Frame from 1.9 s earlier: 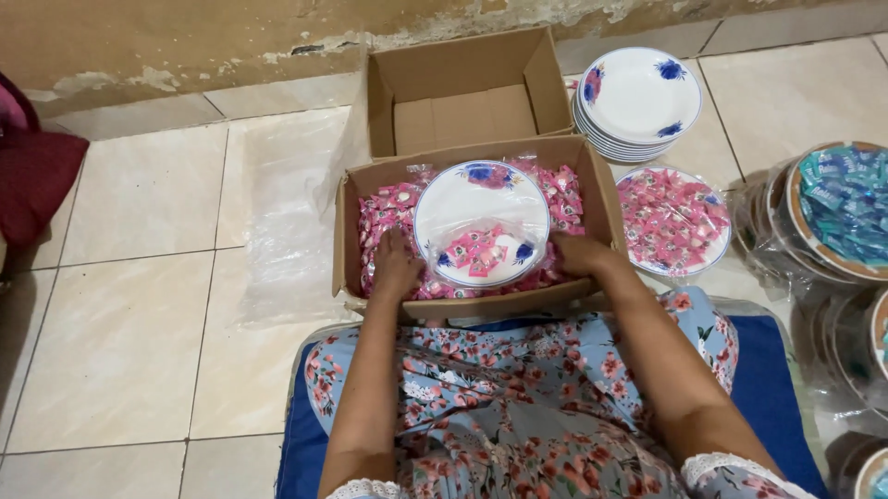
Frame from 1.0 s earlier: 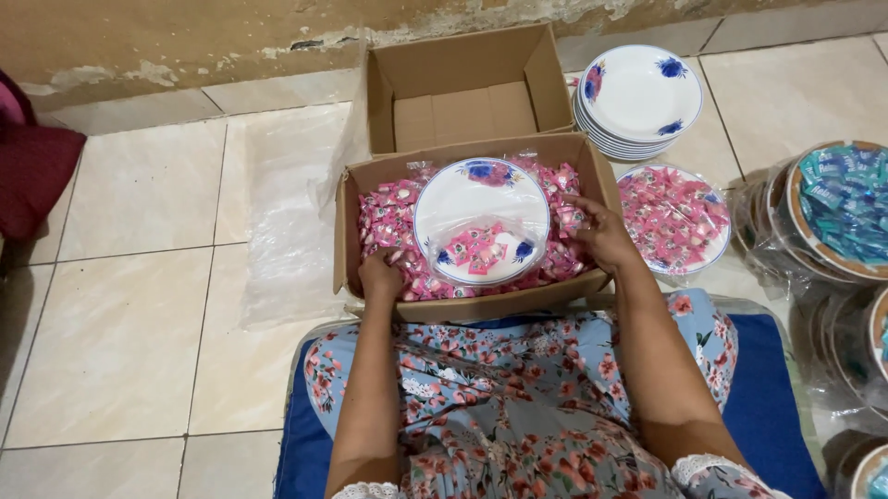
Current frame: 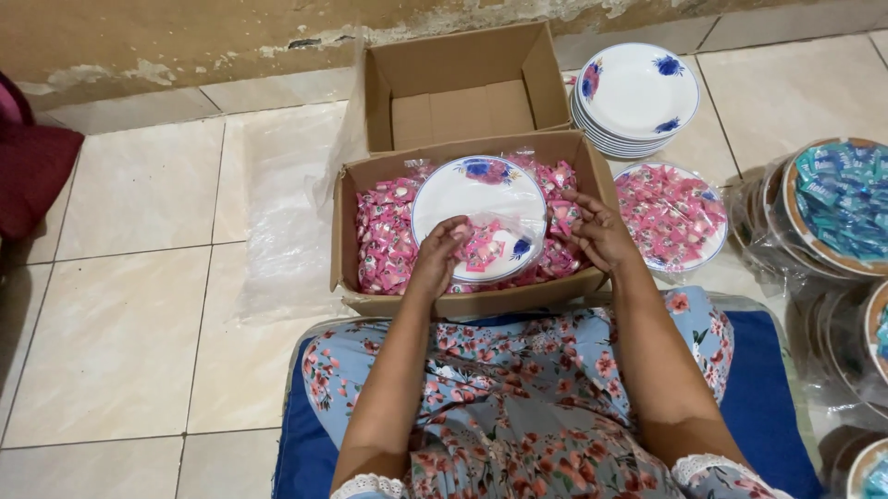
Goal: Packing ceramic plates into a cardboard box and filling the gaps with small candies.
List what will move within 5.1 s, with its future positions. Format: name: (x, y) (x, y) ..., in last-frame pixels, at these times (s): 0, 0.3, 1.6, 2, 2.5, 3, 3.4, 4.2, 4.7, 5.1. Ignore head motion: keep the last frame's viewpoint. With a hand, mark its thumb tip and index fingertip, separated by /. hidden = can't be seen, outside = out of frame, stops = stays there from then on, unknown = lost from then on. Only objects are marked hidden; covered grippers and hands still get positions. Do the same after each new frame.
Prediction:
handful of pink wrapped candies: (568, 219) (539, 224) hidden hidden hidden hidden hidden hidden hidden hidden
handful of pink wrapped candies: hidden hidden (393, 253) (393, 246) (465, 246) hidden hidden hidden hidden hidden
handful of pink wrapped candies: hidden hidden (564, 222) (570, 216) (565, 221) (490, 249) hidden hidden hidden hidden
left hand: (462, 233)/(463, 216) (467, 246)/(466, 222) (399, 262)/(404, 244) (395, 251)/(395, 231) (463, 251)/(477, 237) (477, 265)/(480, 253) (478, 261)/(474, 235) (478, 249)/(473, 222) (417, 269)/(413, 258) (407, 274)/(412, 261)
right hand: (571, 232)/(566, 194) (542, 237)/(534, 205) (562, 232)/(552, 208) (572, 223)/(567, 186) (565, 226)/(561, 193) (505, 263)/(481, 245) (493, 254)/(482, 232) (497, 239)/(483, 219) (555, 261)/(554, 255) (555, 248)/(547, 237)

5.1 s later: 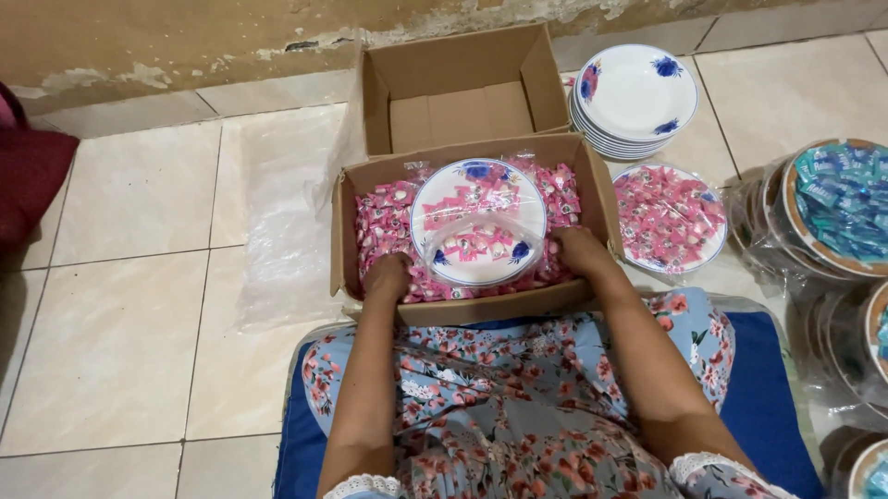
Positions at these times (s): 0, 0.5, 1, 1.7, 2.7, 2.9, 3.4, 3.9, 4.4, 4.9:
handful of pink wrapped candies: hidden (394, 253) (380, 246) (389, 245) (462, 240) hidden hidden hidden hidden hidden
handful of pink wrapped candies: hidden (567, 223) (569, 217) (562, 224) (505, 231) hidden hidden hidden hidden hidden
left hand: (407, 278)/(412, 265) (387, 254)/(391, 245) (374, 247)/(378, 243) (385, 243)/(385, 235) (449, 243)/(463, 220) (404, 233)/(404, 210) (409, 277)/(415, 262) (399, 261)/(399, 245) (414, 286)/(414, 267) (403, 285)/(398, 274)
right hand: (555, 251)/(546, 241) (565, 228)/(562, 203) (562, 224)/(564, 197) (557, 226)/(556, 198) (511, 234)/(497, 214) (557, 209)/(552, 197) (555, 261)/(545, 253) (563, 234)/(560, 225) (568, 222)/(574, 211) (568, 218)/(572, 208)

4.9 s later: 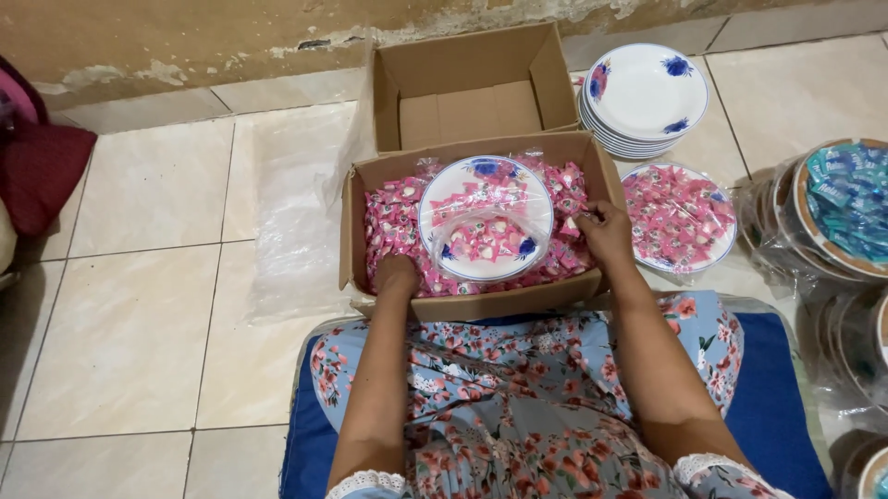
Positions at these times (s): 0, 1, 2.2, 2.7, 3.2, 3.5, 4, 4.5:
handful of pink wrapped candies: hidden (399, 246) (476, 238) hidden hidden hidden hidden hidden
handful of pink wrapped candies: (573, 222) (573, 221) (495, 235) hidden hidden hidden hidden hidden
left hand: (410, 282)/(405, 272) (409, 252)/(404, 241) (487, 264)/(481, 242) (485, 270)/(484, 257) (430, 235)/(436, 225) (427, 288)/(421, 269) (400, 259)/(401, 247) (400, 253)/(394, 243)
right hand: (576, 217)/(580, 207) (575, 214)/(577, 201) (499, 262)/(489, 240) (502, 255)/(502, 252) (553, 209)/(550, 199) (559, 273)/(561, 267) (572, 244)/(561, 209) (572, 220)/(571, 190)

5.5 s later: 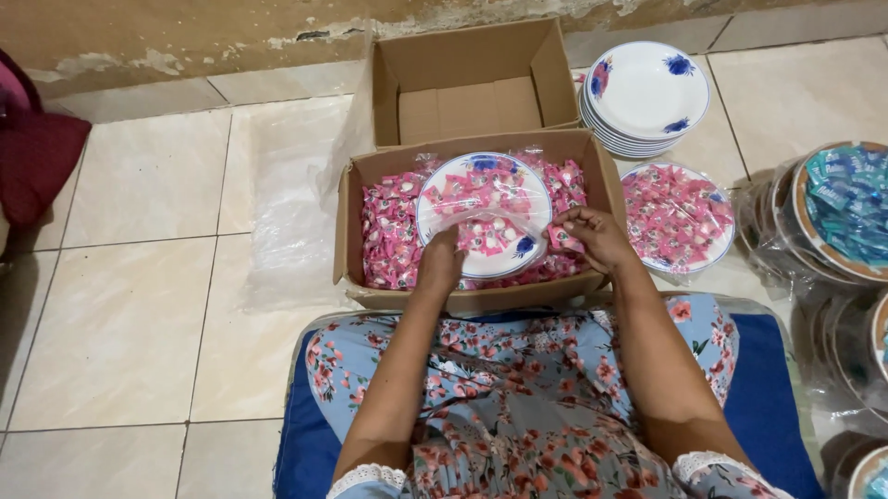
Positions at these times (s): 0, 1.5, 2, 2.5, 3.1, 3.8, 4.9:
handful of pink wrapped candies: hidden hidden (395, 248) (395, 245) (484, 245) hidden hidden
handful of pink wrapped candies: hidden hidden (573, 228) (585, 225) (515, 242) hidden hidden
left hand: (464, 256)/(457, 230) (407, 269)/(411, 258) (413, 250)/(405, 243) (394, 234)/(390, 222) (489, 268)/(484, 226) (485, 256)/(478, 226) (428, 274)/(416, 256)
right hand: (564, 224)/(558, 216) (562, 250)/(556, 248) (559, 230)/(562, 227) (592, 204)/(587, 206) (519, 229)/(515, 222) (490, 249)/(490, 225) (562, 243)/(565, 229)

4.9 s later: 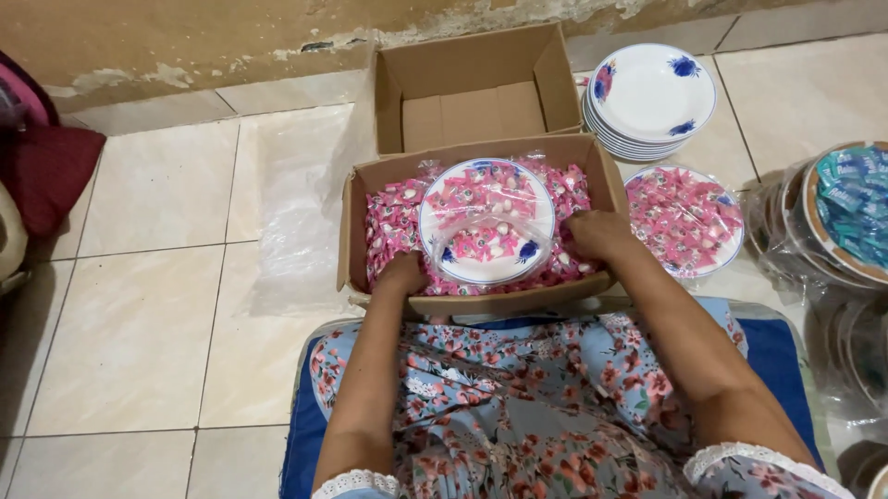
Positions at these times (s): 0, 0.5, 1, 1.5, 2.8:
handful of pink wrapped candies: hidden hidden (400, 257) (430, 252) hidden
handful of pink wrapped candies: hidden hidden (575, 224) (552, 228) hidden
left hand: (433, 280)/(421, 262) (425, 289)/(429, 272) (408, 263)/(404, 250) (425, 243)/(433, 228) (419, 267)/(408, 245)
right hand: (567, 249)/(570, 235) (572, 261)/(555, 238) (572, 230)/(565, 195) (546, 253)/(538, 210) (535, 231)/(530, 223)

